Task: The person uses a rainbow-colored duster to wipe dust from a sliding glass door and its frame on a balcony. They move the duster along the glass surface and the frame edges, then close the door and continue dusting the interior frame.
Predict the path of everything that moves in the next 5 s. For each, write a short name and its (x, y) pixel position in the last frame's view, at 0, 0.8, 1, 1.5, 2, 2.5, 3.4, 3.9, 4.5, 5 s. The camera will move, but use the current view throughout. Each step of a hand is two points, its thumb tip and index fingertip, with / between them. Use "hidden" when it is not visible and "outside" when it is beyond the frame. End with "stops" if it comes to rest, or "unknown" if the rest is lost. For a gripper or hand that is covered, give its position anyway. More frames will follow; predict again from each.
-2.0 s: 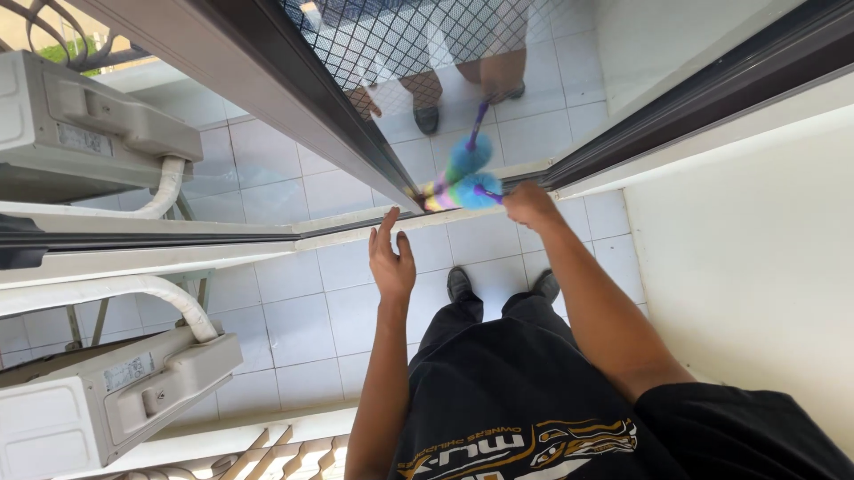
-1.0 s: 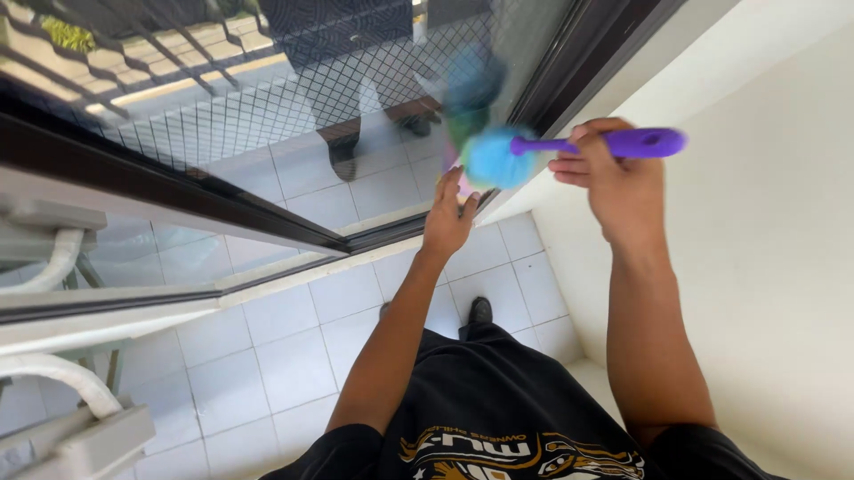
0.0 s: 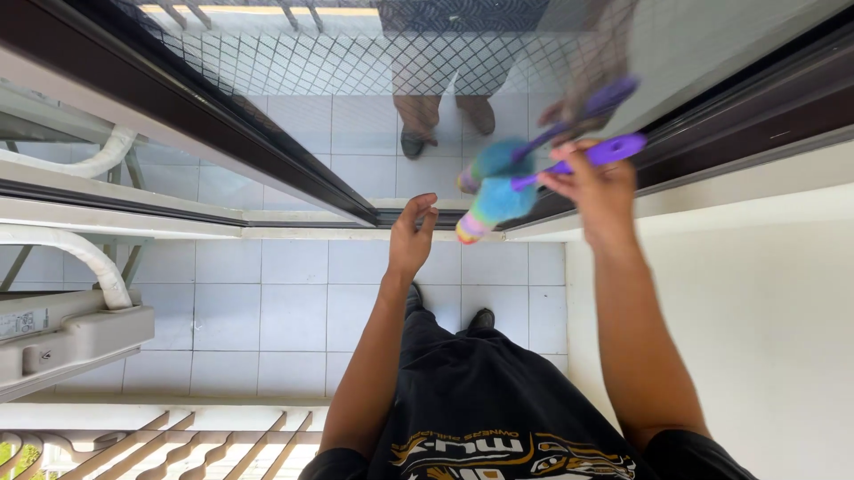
rainbow feather duster with purple handle: (499, 201) (517, 224) (531, 218) (549, 202) (510, 214) (450, 192) (449, 200) (418, 208) (473, 220) (403, 224)
left hand: (433, 213)/(433, 198) (496, 219)/(503, 217) (507, 220)/(516, 217) (457, 253)/(456, 240) (433, 255)/(433, 243) (375, 252)/(376, 240) (475, 195)/(486, 193) (479, 257)/(477, 248) (483, 264)/(479, 255) (452, 289)/(444, 279)
right hand: (572, 152)/(570, 153) (595, 276)/(614, 251) (626, 250)/(641, 247) (622, 236)/(638, 239) (550, 223)/(570, 227) (513, 189)/(530, 191) (601, 218)/(594, 195) (532, 202)/(517, 189) (510, 203)/(504, 201) (461, 210)/(461, 208)

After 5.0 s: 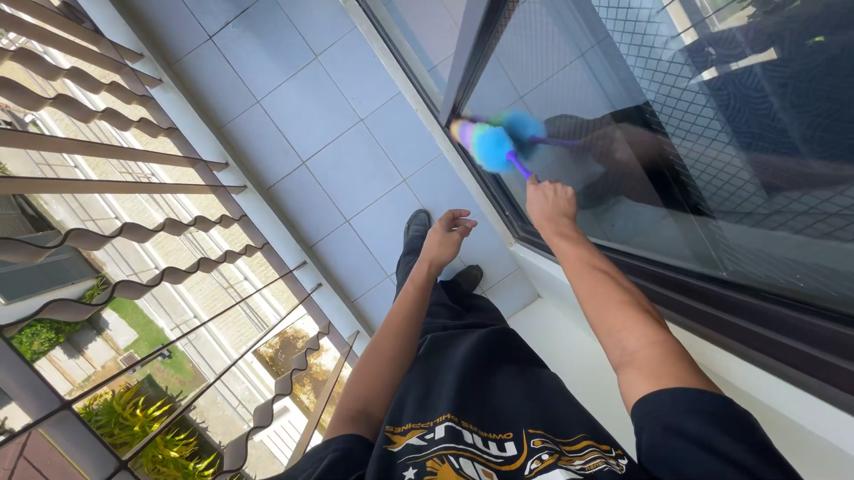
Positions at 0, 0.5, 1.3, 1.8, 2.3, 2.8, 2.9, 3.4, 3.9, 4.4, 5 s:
rainbow feather duster with purple handle: (487, 144) (485, 149) (565, 223) (560, 251) (618, 175) (666, 237) (651, 194) (606, 211) (561, 102) (574, 159) (635, 19)
left hand: (466, 229)/(468, 217) (440, 225)/(439, 213) (535, 236)/(527, 232) (561, 311)/(561, 297) (616, 142)/(672, 78) (638, 259)/(671, 202) (633, 260)/(649, 227) (665, 180)/(698, 140) outside outside outside
right hand: (537, 188)/(537, 187) (535, 200)/(537, 199) (642, 330)/(659, 314) (507, 317)/(522, 322) (567, 195)/(565, 199) (588, 203)/(587, 206) (594, 224)/(593, 226) (589, 238)/(591, 237) (550, 144)/(555, 147) (490, 103)/(499, 109) (525, 125)/(541, 118)

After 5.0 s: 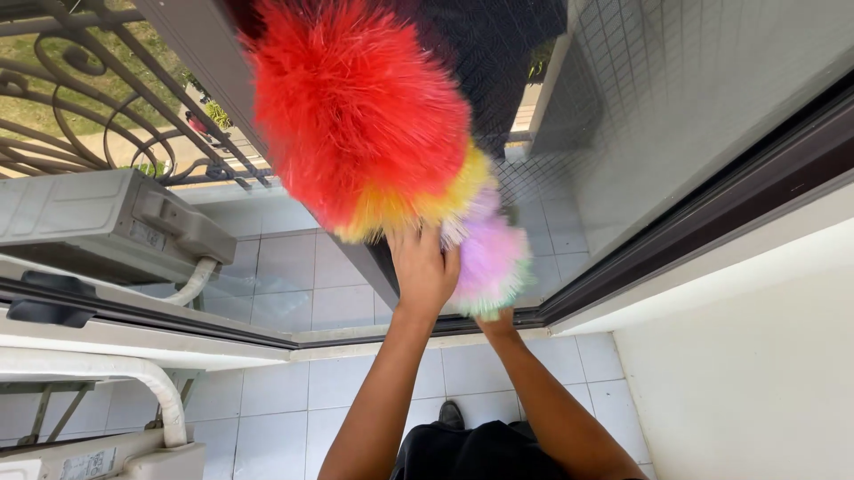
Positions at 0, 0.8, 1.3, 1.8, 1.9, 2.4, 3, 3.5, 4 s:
rainbow feather duster with purple handle: (447, 200) (603, 190) (581, 186) (747, 160) (688, 152) (800, 88) (406, 100) (554, 130) (555, 21)
left hand: (451, 241)/(435, 207) (465, 202)/(423, 166) (487, 181)/(459, 148) (482, 187)/(461, 149) (485, 186)/(461, 148) (488, 180)/(455, 152) (367, 167)/(283, 151) (357, 182)/(295, 159) (485, 155)/(446, 97)
right hand: (472, 289)/(474, 277) (579, 251)/(579, 236) (561, 266)/(569, 247) (661, 225)/(661, 218) (658, 225)/(664, 217) (714, 175)/(719, 165) (505, 212)/(518, 193) (510, 221)/(512, 212) (511, 122)/(515, 110)

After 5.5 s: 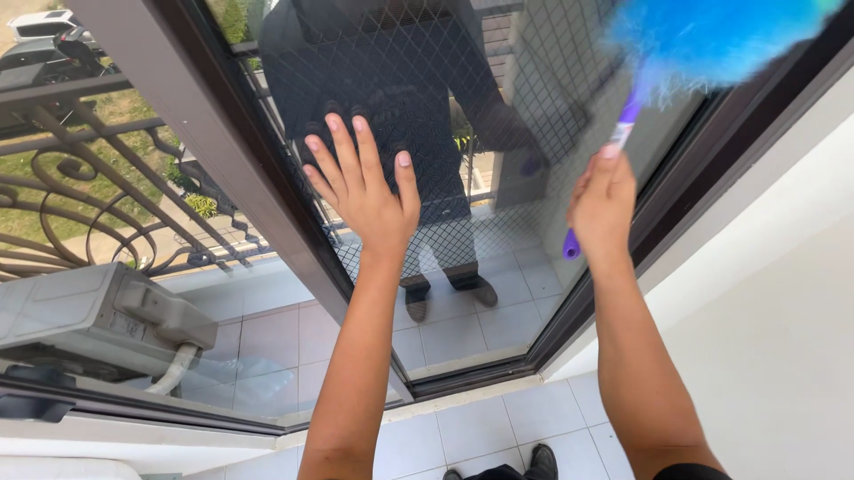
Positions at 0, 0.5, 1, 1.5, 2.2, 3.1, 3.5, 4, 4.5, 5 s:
rainbow feather duster with purple handle: (694, 40) (683, 40) (502, 68) (399, 118) (487, 146) (650, 147) (511, 178) (496, 191) (367, 237) (572, 179)
left hand: (399, 153)/(358, 120) (395, 153)/(351, 121) (392, 156)/(351, 122) (359, 200)/(309, 155) (372, 210)/(327, 168) (560, 168)/(527, 132) (487, 187)/(459, 156) (400, 218)/(387, 196) (363, 245)/(314, 228) (456, 214)/(427, 180)
right hand: (632, 141)/(610, 169) (650, 145)/(626, 172) (511, 180)/(499, 207) (436, 239)/(433, 263) (459, 253)/(454, 268) (590, 247)/(581, 263) (526, 268)/(521, 281) (476, 283)/(471, 291) (419, 311)/(418, 313) (496, 256)/(489, 251)

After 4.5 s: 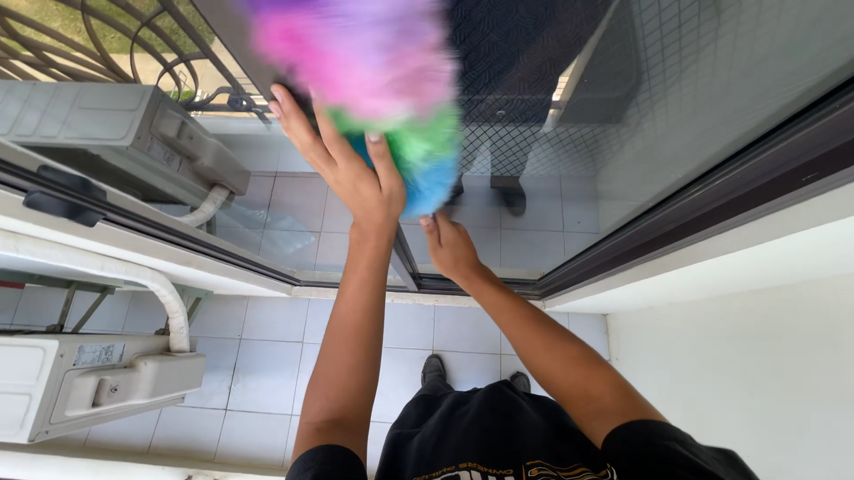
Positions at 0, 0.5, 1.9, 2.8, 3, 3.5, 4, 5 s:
rainbow feather duster with purple handle: (394, 120) (661, 105) (653, 191) (559, 223) (470, 207) (560, 245) (555, 260) (470, 254)
left hand: (373, 129)/(316, 93) (493, 118)/(467, 61) (600, 221)/(612, 190) (427, 168)/(377, 134) (375, 163)/(312, 136) (407, 184)/(364, 147) (499, 205)/(489, 160) (454, 291)/(444, 251)
right hand: (431, 217)/(430, 218) (534, 178)/(528, 170) (506, 220)/(525, 197) (501, 245)/(508, 242) (472, 244)/(486, 229) (471, 245)/(481, 239) (471, 263)/(461, 261) (489, 247)/(487, 246)

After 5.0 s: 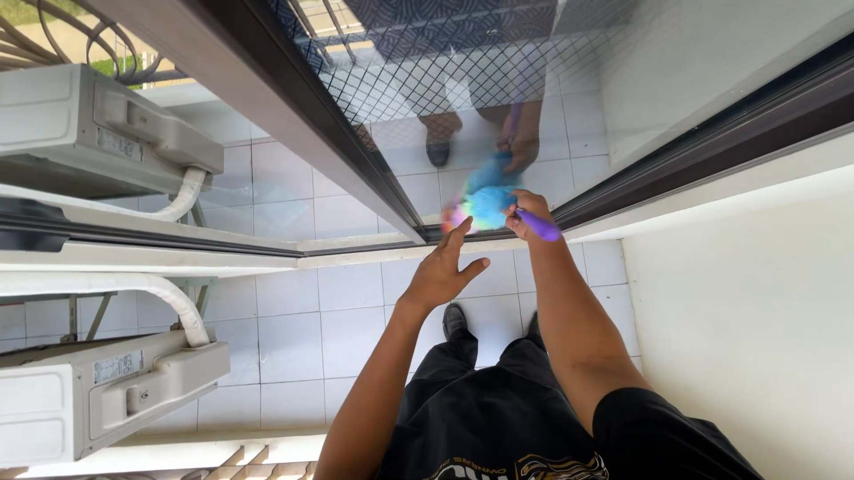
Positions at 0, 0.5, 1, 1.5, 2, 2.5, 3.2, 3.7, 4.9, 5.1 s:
rainbow feather duster with purple handle: (487, 208) (482, 234) (563, 245) (424, 200) (391, 170) (455, 213) (494, 192) (359, 76) outside outside
left hand: (487, 264)/(467, 219) (540, 281)/(545, 259) (538, 285)/(530, 255) (466, 216)/(413, 188) (420, 210)/(391, 189) (428, 204)/(451, 192) (551, 229)/(536, 219) (460, 214)/(413, 196) (479, 122)/(421, 92) (504, 116)/(449, 84)
right hand: (507, 198)/(504, 197) (503, 235)/(495, 243) (574, 269)/(578, 270) (461, 138)/(459, 184) (387, 10)/(354, 77) (545, 167)/(474, 235) (577, 269)/(576, 264) (440, 192)/(436, 190) (709, 17)/(660, 49) (696, 119)/(671, 136)

